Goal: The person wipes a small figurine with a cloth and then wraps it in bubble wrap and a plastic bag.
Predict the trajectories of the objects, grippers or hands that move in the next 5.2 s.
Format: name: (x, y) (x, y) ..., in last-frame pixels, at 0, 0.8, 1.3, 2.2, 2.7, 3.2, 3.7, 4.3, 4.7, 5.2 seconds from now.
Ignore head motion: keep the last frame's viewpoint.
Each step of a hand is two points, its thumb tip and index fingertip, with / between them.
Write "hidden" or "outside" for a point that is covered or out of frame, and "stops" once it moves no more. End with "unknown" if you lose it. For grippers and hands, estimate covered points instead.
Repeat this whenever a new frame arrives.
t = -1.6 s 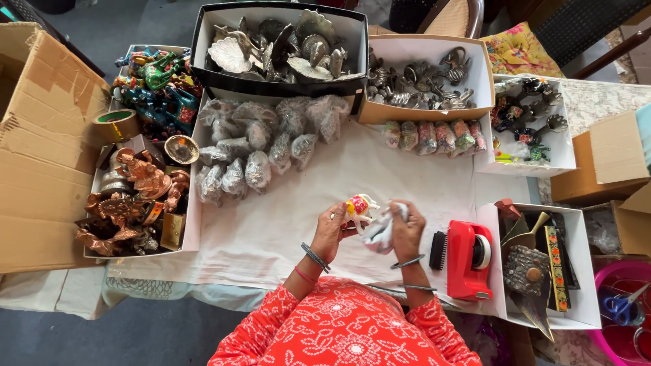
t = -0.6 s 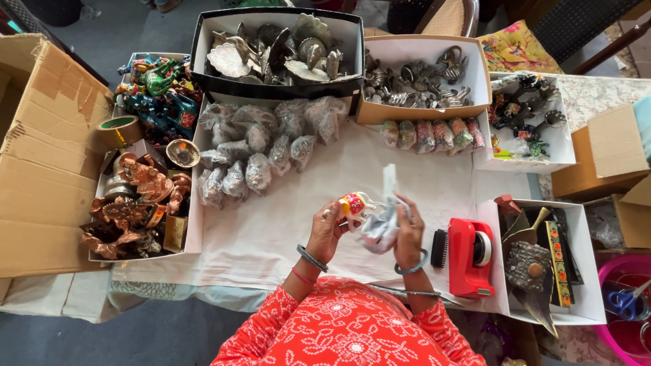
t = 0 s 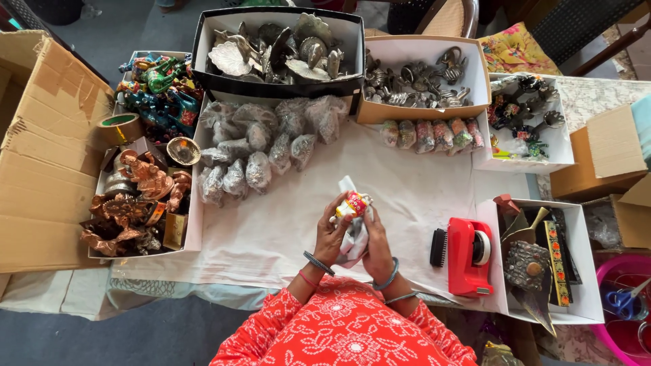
small white, red and yellow painted animal figurine: (353, 204) (348, 201) (334, 209) (346, 217) (340, 220) (339, 220) (340, 221) (341, 222) (345, 220) (351, 213)
white wiping cloth: (354, 234) (385, 227) (351, 209) (359, 236) (364, 234) (351, 228) (381, 231) (350, 245) (355, 248) (358, 236)
left hand: (350, 216)/(346, 193) (329, 203)/(337, 189) (335, 206)/(337, 192) (330, 206)/(342, 202) (324, 207)/(338, 207) (331, 207)/(340, 205) (320, 204)/(338, 208) (329, 204)/(339, 213) (326, 201)/(338, 213) (336, 205)/(343, 204)
right hand: (369, 210)/(358, 199) (397, 226)/(397, 214) (353, 234)/(349, 214) (366, 220)/(361, 215) (379, 220)/(373, 221) (357, 235)/(354, 221) (393, 225)/(390, 217) (354, 221)/(344, 214) (366, 223)/(358, 216) (354, 229)/(364, 218)

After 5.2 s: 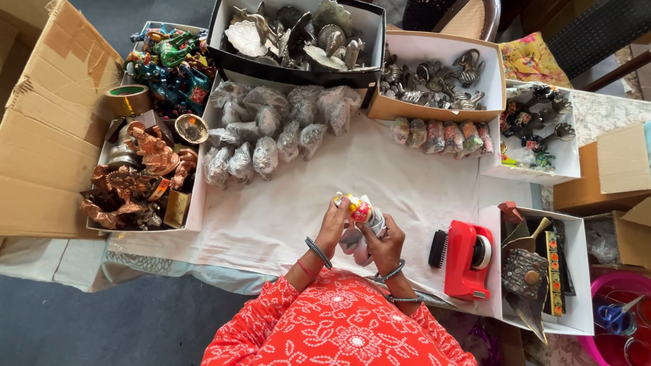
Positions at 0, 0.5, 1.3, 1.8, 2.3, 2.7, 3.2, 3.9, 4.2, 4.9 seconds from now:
small white, red and yellow painted animal figurine: (358, 208) (349, 215) (344, 202) (341, 194) (351, 208) (334, 201) (337, 200) (368, 197) (372, 195) (354, 186)
white wiping cloth: (363, 232) (358, 231) (350, 194) (346, 215) (366, 198) (348, 224) (348, 205) (375, 221) (384, 218) (367, 204)
left hand: (344, 198)/(351, 199) (340, 198)/(345, 198) (329, 178)/(354, 184) (317, 175)/(346, 186) (349, 187)/(370, 172) (331, 183)/(347, 163) (330, 179)/(359, 170) (344, 189)/(356, 181) (373, 216)/(370, 179) (361, 207)/(355, 173)
right hand: (360, 224)/(371, 214) (354, 228)/(361, 224) (349, 210)/(352, 194) (347, 229)/(349, 217) (361, 206)/(365, 192) (348, 233)/(349, 214) (334, 224)/(349, 198) (377, 212)/(376, 199) (393, 207)/(389, 198) (364, 222)/(363, 196)

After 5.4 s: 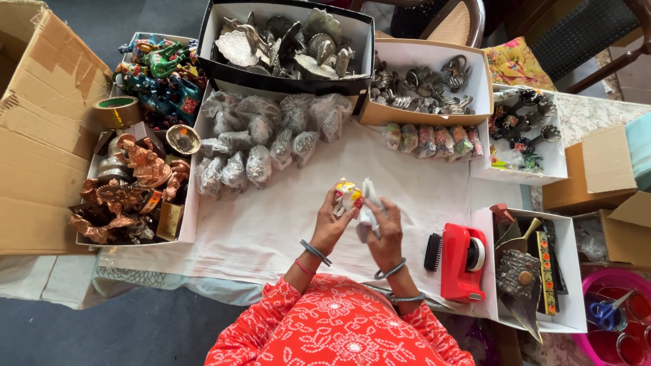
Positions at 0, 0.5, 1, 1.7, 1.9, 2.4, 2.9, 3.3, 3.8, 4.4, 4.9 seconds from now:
small white, red and yellow painted animal figurine: (348, 194) (351, 194) (349, 195) (348, 198) (353, 206) (361, 215) (365, 212) (365, 215) (360, 217) stops
white wiping cloth: (367, 211) (366, 216) (358, 233) (367, 221) (384, 216) (377, 220) (379, 226) (377, 227) (372, 237) (377, 237) (375, 232)
left hand: (356, 212)/(345, 180) (359, 211)/(348, 179) (356, 209)/(341, 177) (351, 213)/(339, 178) (354, 221)/(351, 188) (359, 228)/(362, 207) (358, 221)/(345, 183) (368, 226)/(346, 183) (357, 219)/(352, 187) (366, 237)/(361, 191) (366, 235)/(362, 192)
right hand: (364, 223)/(365, 203) (364, 230)/(369, 200) (360, 239)/(359, 221) (358, 237)/(359, 219) (383, 220)/(388, 202) (359, 230)/(371, 208) (362, 227)/(382, 212) (365, 229)/(381, 212) (359, 239)/(373, 220) (364, 239)/(375, 218) (366, 242)/(368, 214)

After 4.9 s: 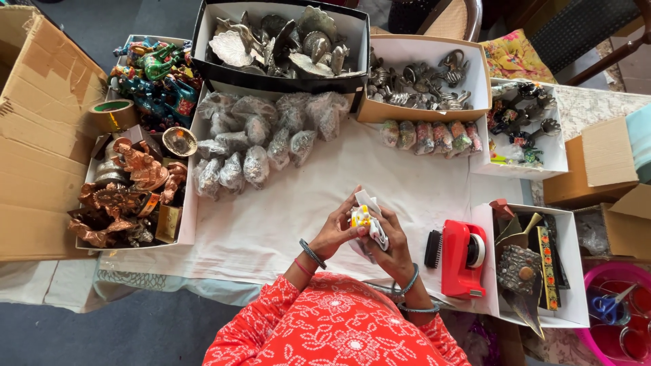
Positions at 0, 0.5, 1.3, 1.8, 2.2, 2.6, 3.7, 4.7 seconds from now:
small white, red and yellow painted animal figurine: (360, 218) (353, 213) (354, 212) (354, 226) (357, 222) (357, 222) (344, 219) (343, 202)
white wiping cloth: (373, 228) (366, 235) (363, 235) (363, 223) (378, 221) (373, 236) (364, 223) (357, 219)
left hand: (364, 231)/(360, 188) (369, 226)/(362, 188) (349, 221)/(344, 178) (352, 223)/(361, 185) (357, 223)/(361, 186) (362, 233)/(359, 185) (332, 200)/(348, 187) (330, 195)/(347, 196)
right hand: (364, 238)/(366, 210) (356, 236)/(367, 218) (365, 245)/(363, 221) (358, 222)/(361, 213) (378, 210)/(376, 207) (370, 237)/(367, 216) (359, 214)/(361, 209) (362, 230)/(362, 210)

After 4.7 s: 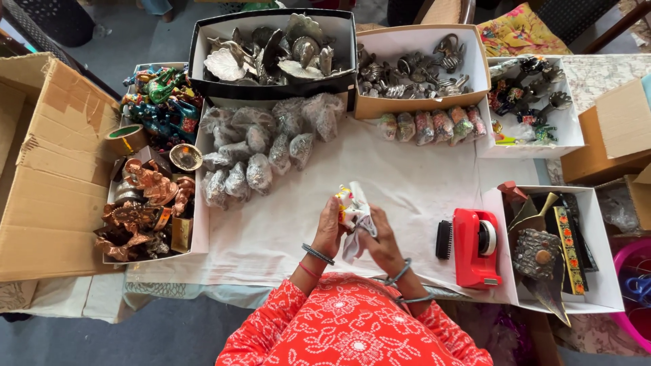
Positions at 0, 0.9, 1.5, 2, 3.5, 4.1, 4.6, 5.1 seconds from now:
small white, red and yellow painted animal figurine: (344, 203) (337, 200) (337, 216) (336, 221) (343, 211) (341, 214) (345, 207) (340, 205)
white wiping cloth: (358, 220) (353, 220) (373, 221) (350, 221) (359, 218) (352, 216) (367, 221) (356, 239)
left hand: (330, 198)/(348, 198) (339, 202)/(335, 192) (322, 196)/(347, 208) (328, 197)/(344, 202) (338, 201)/(347, 204) (337, 203)/(343, 205) (330, 200)/(342, 203) (327, 200)/(332, 202)
right hand: (364, 229)/(363, 210) (351, 245)/(346, 223) (383, 218)/(379, 207) (351, 238)/(345, 218) (351, 221)/(359, 209) (351, 231)/(353, 206) (378, 221)/(379, 203) (356, 237)/(350, 224)

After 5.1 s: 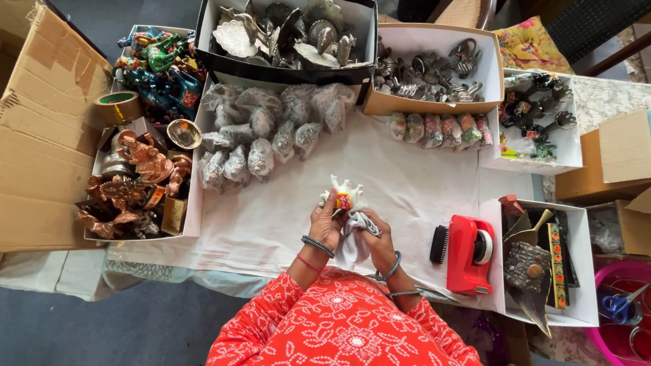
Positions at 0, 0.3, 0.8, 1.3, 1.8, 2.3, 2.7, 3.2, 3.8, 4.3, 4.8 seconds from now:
small white, red and yellow painted animal figurine: (343, 197) (346, 200) (354, 202) (353, 207) (352, 211) (375, 204) (373, 203) (372, 207) (368, 206) (354, 212) (368, 203)
white wiping cloth: (357, 233) (358, 208) (369, 212) (360, 203) (364, 219) (373, 232) (375, 232) (377, 233) (378, 226) (367, 210) (389, 222)
left hand: (331, 191)/(335, 194) (337, 195)/(338, 198) (341, 196)/(348, 188) (346, 199)/(349, 189) (340, 191)/(356, 206) (368, 215)/(367, 204) (373, 222)/(367, 195) (378, 222)/(375, 199) (375, 217)/(369, 203) (368, 215)/(362, 205) (370, 217)/(363, 198)
right hand: (357, 231)/(353, 217) (361, 218)/(365, 197) (356, 217)/(367, 200) (356, 220)/(362, 195) (352, 226)/(360, 203) (388, 197)/(376, 206) (395, 193)/(381, 201) (398, 195)/(384, 202) (382, 195)/(396, 206) (364, 218)/(363, 197) (413, 205)/(408, 208)

